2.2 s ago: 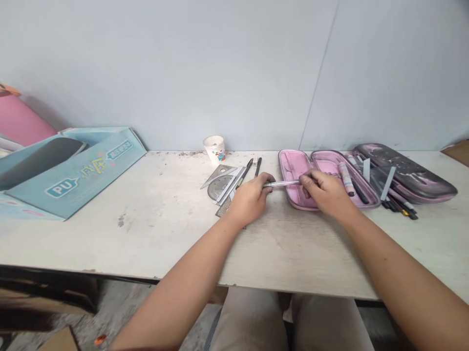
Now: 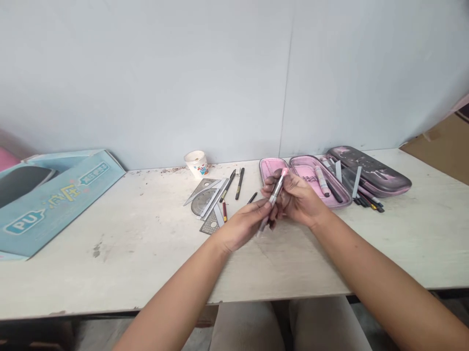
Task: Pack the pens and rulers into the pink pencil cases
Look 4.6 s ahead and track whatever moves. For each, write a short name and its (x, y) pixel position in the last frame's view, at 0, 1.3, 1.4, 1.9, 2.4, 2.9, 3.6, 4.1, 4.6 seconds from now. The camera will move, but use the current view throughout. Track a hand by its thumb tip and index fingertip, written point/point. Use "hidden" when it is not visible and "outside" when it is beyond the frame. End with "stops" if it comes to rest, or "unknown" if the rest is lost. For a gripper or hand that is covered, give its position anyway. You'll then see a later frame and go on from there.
small black tube: (252, 198) hidden hidden (259, 181) (295, 170) hidden hidden hidden hidden
short red pencil with yellow band: (225, 212) (225, 212) (225, 212) (225, 212) (225, 212) (225, 212) hidden hidden (241, 196)
left hand: (272, 200)/(272, 218) (277, 180)/(275, 176) (258, 183)/(254, 179) (253, 185)/(255, 188) (297, 184)/(301, 181) (335, 196)/(330, 191) (237, 183)/(241, 180) (212, 187)/(219, 185) (235, 190)/(237, 196)
right hand: (282, 175)/(275, 177) (324, 176)/(325, 177) (314, 180)/(314, 178) (270, 189)/(270, 186) (303, 175)/(300, 175) (334, 182)/(335, 184) (297, 187)/(297, 185) (225, 216)/(232, 212) (246, 200)/(245, 198)

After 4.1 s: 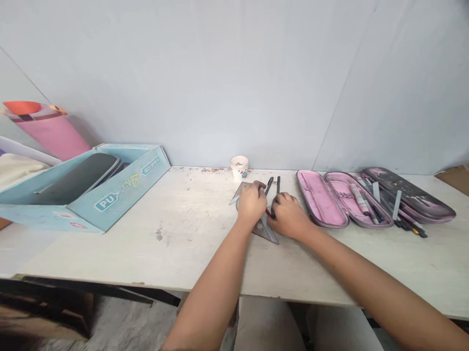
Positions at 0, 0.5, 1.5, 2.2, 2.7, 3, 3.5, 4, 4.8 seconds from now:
short red pencil with yellow band: hidden (291, 200) (314, 182) (310, 194) (311, 198) (313, 201) hidden hidden hidden
small white pencil sharpener: hidden hidden hidden (298, 191) (298, 195) (300, 198) (304, 197) (307, 200) (299, 197)
left hand: (260, 188)/(265, 187) (284, 194)/(284, 200) (283, 168)/(278, 172) (304, 194)/(301, 180) (304, 199)/(304, 197) (304, 203)/(307, 199) (310, 199)/(310, 198) (312, 205)/(313, 204) (305, 197)/(304, 197)
right hand: (269, 216)/(274, 213) (294, 204)/(291, 202) (319, 188)/(314, 188) (313, 197)/(309, 198) (318, 198)/(312, 200) (319, 202)/(314, 203) (320, 207)/(316, 208) (315, 200)/(319, 215) (313, 203)/(312, 207)

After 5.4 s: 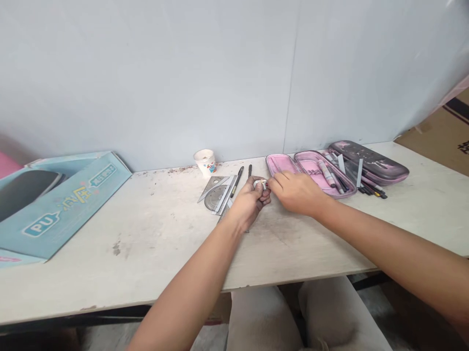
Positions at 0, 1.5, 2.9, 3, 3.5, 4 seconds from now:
short red pencil with yellow band: hidden (277, 178) (326, 185) stops
small white pencil sharpener: (260, 184) (259, 178) (168, 189) (156, 194) (127, 182) hidden
white patterned paper cup: (206, 162) (206, 162) (206, 162) (205, 167) (167, 188) (166, 197)
left hand: (268, 182)/(266, 182) (261, 175)/(262, 177) (177, 185)/(176, 185) (165, 190)/(164, 191) (130, 186)/(131, 182) (142, 191)/(142, 186)
right hand: (276, 190)/(272, 191) (281, 183)/(275, 171) (213, 171)/(220, 155) (201, 174)/(214, 152) (160, 199)/(168, 176) (157, 205)/(169, 186)

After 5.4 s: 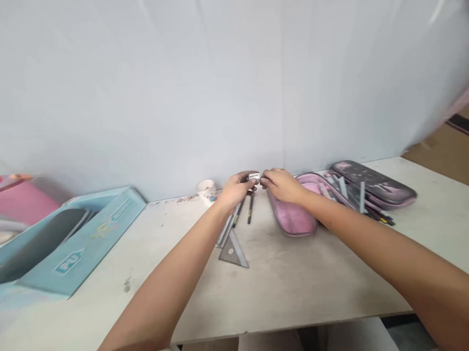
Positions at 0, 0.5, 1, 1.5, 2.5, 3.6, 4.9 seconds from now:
small white pencil sharpener: (254, 176) (323, 159) (320, 170) (318, 182) hidden hidden hidden
black capped pen: (251, 208) (251, 208) (251, 208) (251, 208) (251, 208) (251, 208) (285, 202)
left hand: (259, 182)/(261, 176) (324, 164)/(319, 158) (286, 176)/(287, 173) (260, 205)/(262, 202) (288, 192)/(289, 194) (253, 215)/(244, 214) (275, 213)/(275, 209)
right hand: (260, 181)/(260, 185) (327, 164)/(323, 155) (314, 173)/(312, 170) (270, 215)/(277, 210) (295, 196)/(291, 195) (330, 202)/(331, 201) (293, 201)/(289, 202)

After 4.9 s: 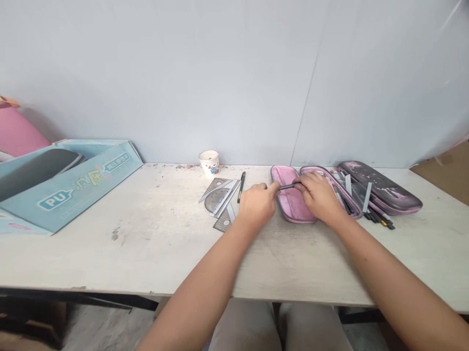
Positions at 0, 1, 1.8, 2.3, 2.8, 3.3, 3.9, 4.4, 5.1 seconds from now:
black capped pen: (288, 186) (287, 186) (283, 187) (321, 185) hidden hidden hidden hidden hidden
black pen with metallic trim: (241, 186) (241, 186) (241, 186) (241, 186) (241, 186) (239, 185) (284, 170) (323, 182) hidden
left hand: (276, 194)/(276, 191) (269, 196)/(271, 177) (264, 184)/(267, 189) (309, 190)/(305, 178) (292, 191)/(287, 184) (237, 200)/(234, 197) (274, 215)/(275, 215) (307, 197)/(304, 196) (287, 191)/(283, 185)
right hand: (297, 185)/(292, 187) (306, 189)/(298, 186) (303, 188)/(297, 186) (344, 191)/(341, 189) (322, 189)/(323, 187) (252, 196)/(253, 194) (285, 191)/(286, 194) (329, 192)/(330, 192) (333, 197)/(334, 197)

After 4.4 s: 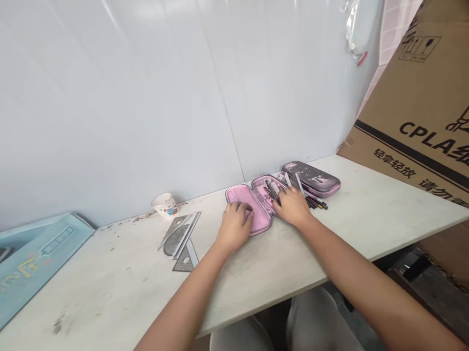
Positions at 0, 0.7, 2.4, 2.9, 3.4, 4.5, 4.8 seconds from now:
gray 45-degree set square: (175, 226) (175, 226) hidden (172, 224) (219, 205) (215, 238) (215, 238)
gray protractor: (173, 243) (173, 243) (173, 243) (173, 243) (193, 256) (208, 245) hidden
gray long set square: (186, 259) (186, 259) (186, 259) (186, 259) (185, 273) (201, 274) (195, 277)
left hand: (253, 214)/(253, 212) (238, 214)/(236, 208) (176, 251)/(170, 247) (187, 243)/(183, 227) (240, 235)/(230, 210) (211, 254)/(187, 246) (198, 239)/(195, 244)

